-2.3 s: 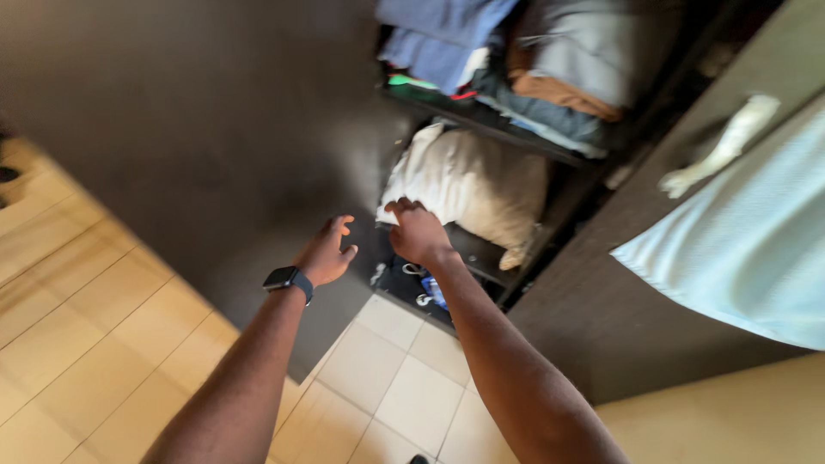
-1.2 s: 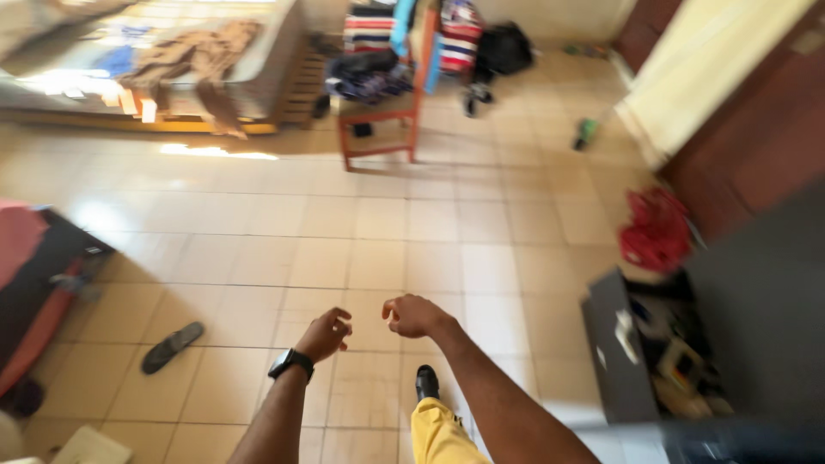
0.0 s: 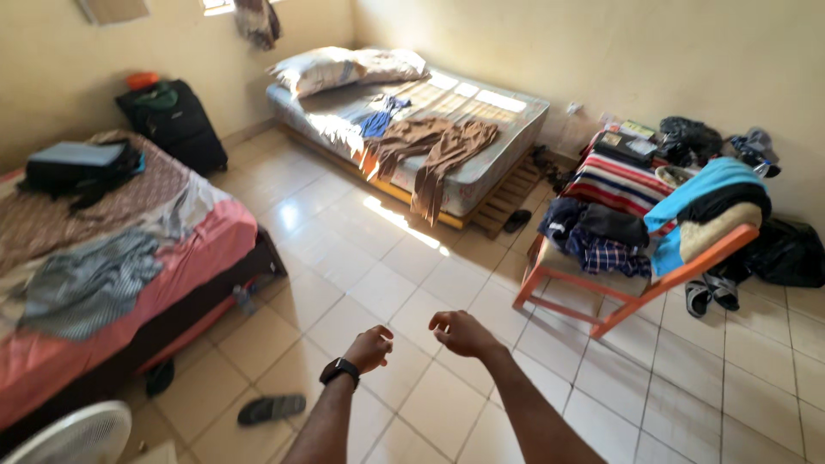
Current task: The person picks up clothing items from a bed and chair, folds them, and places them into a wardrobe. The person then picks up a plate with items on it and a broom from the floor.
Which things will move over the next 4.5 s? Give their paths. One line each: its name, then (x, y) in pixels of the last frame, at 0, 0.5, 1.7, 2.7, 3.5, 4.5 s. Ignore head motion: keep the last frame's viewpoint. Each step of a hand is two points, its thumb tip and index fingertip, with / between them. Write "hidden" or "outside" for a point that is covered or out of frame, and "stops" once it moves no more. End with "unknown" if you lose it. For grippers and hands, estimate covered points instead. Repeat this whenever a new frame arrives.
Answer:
left hand: (388, 343)/(391, 338) (331, 272)/(334, 269) (304, 152)/(309, 155) (312, 95)/(314, 99) (327, 70)/(328, 74) (344, 81)/(345, 84)
right hand: (436, 332)/(433, 329) (369, 249)/(366, 249) (343, 140)/(344, 142) (343, 87)/(342, 89) (363, 82)/(364, 78) (379, 97)/(379, 95)

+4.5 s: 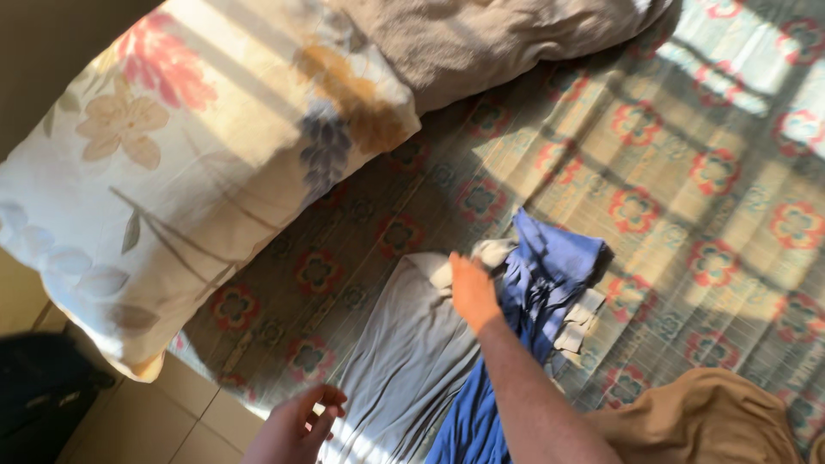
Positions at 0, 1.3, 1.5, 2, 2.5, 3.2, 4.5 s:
light grey T-shirt: (406, 351) hidden outside outside outside outside outside

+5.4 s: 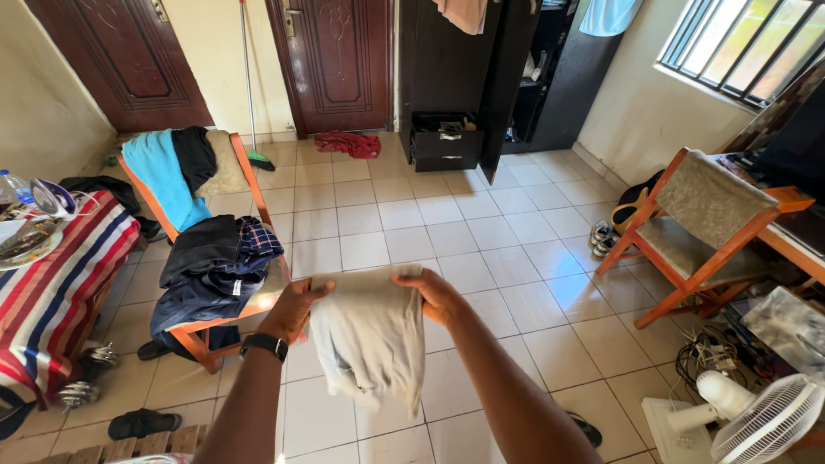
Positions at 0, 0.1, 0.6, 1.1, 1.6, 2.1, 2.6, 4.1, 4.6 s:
light grey T-shirt: (369, 333) (366, 327) (356, 341) (308, 374) (352, 378) (422, 299) (506, 263) (546, 133) (573, 108)
left hand: (333, 285)/(334, 291) (329, 292)/(322, 289) (340, 305)/(338, 291) (305, 330)/(305, 317) (285, 324)/(280, 311) (357, 305)/(358, 308) (453, 249)/(469, 250) (530, 120)/(533, 135) (554, 95)/(559, 109)
right hand: (394, 276)/(388, 272) (388, 286)/(385, 281) (383, 322)/(395, 292) (331, 360)/(336, 313) (361, 333)/(371, 338) (433, 270)/(433, 278) (552, 228)/(532, 233) (575, 130)/(564, 139) (613, 102)/(579, 112)

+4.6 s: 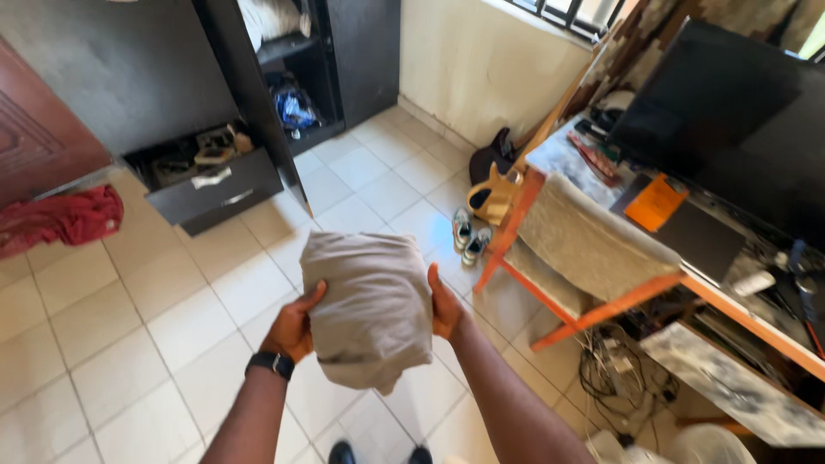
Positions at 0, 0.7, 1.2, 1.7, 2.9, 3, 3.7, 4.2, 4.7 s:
light grey T-shirt: (369, 305) (373, 141) (407, 73) outside outside outside outside outside hidden
left hand: (319, 280)/(346, 283) (338, 141)/(359, 153) (370, 69)/(387, 87) (364, 15)/(374, 26) (325, 2)/(340, 16) (323, 2)/(337, 16) (314, 6)/(329, 22) (295, 11)/(309, 27) (285, 116)/(287, 122)
right hand: (440, 263)/(386, 275) (407, 156)/(404, 152) (427, 91)/(416, 96) (418, 12)/(407, 19) outside outside outside (317, 7)/(312, 7) (294, 106)/(293, 118)

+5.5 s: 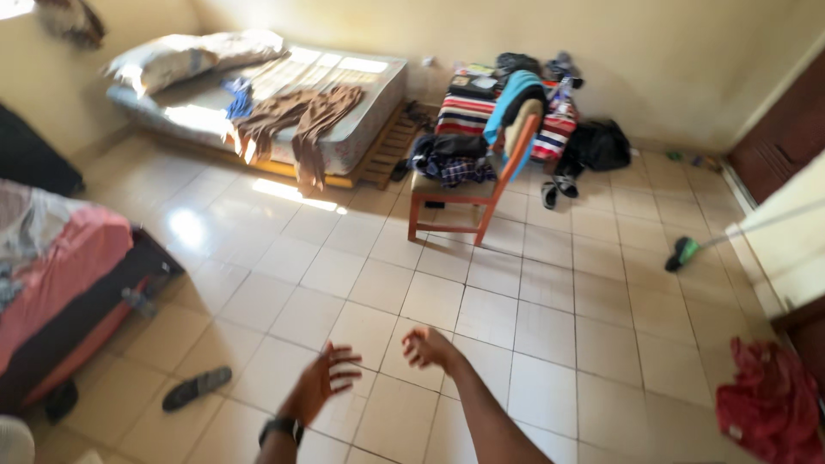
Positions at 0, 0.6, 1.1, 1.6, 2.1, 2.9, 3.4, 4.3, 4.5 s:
left hand: (330, 343)/(352, 350) (291, 239)/(316, 247) (255, 173)/(276, 183) (235, 142)/(253, 155) (224, 100)/(243, 111) (203, 73)/(220, 84) (182, 51)/(198, 64) (179, 33)/(193, 43) (180, 32)/(193, 41)
right hand: (411, 337)/(406, 344) (359, 234)/(357, 239) (331, 192)/(329, 197) (303, 160)/(302, 165) (283, 119)/(282, 124) (256, 95)/(256, 97) (238, 75)/(238, 79) (234, 53)/(234, 57) (236, 60)/(236, 63)

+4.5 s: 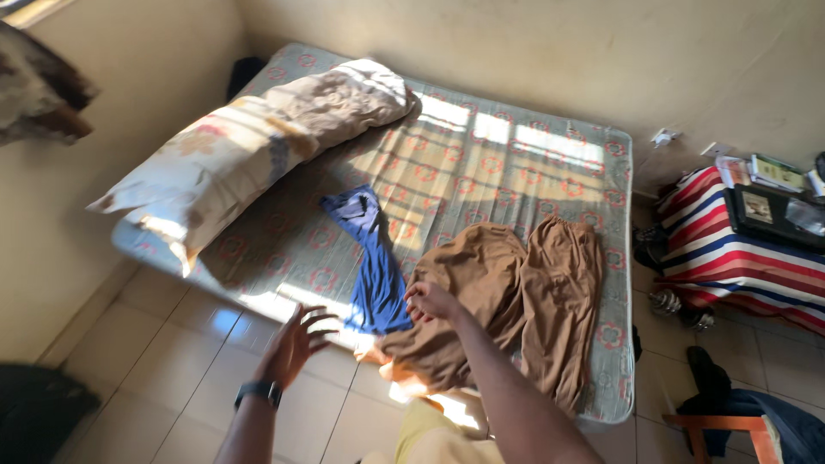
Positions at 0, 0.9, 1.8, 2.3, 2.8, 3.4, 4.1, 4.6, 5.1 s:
blue polo shirt: (374, 262) (390, 252) (380, 201) (363, 170) (442, 267) (530, 348) (599, 358) (612, 290) (617, 284)
left hand: (299, 307)/(328, 310) (326, 215)/(346, 223) (309, 198)/(324, 208) (398, 121)/(426, 68) (500, 174)/(511, 177) (549, 206)/(528, 208) (661, 161)/(671, 177) (772, 239)/(751, 262) (685, 203)/(690, 191)
right hand: (411, 298)/(407, 299) (372, 214)/(370, 204) (393, 166)/(393, 166) (424, 127)/(423, 126) (465, 317)/(497, 319) outside outside (741, 293)/(710, 270) (705, 265)/(701, 276)

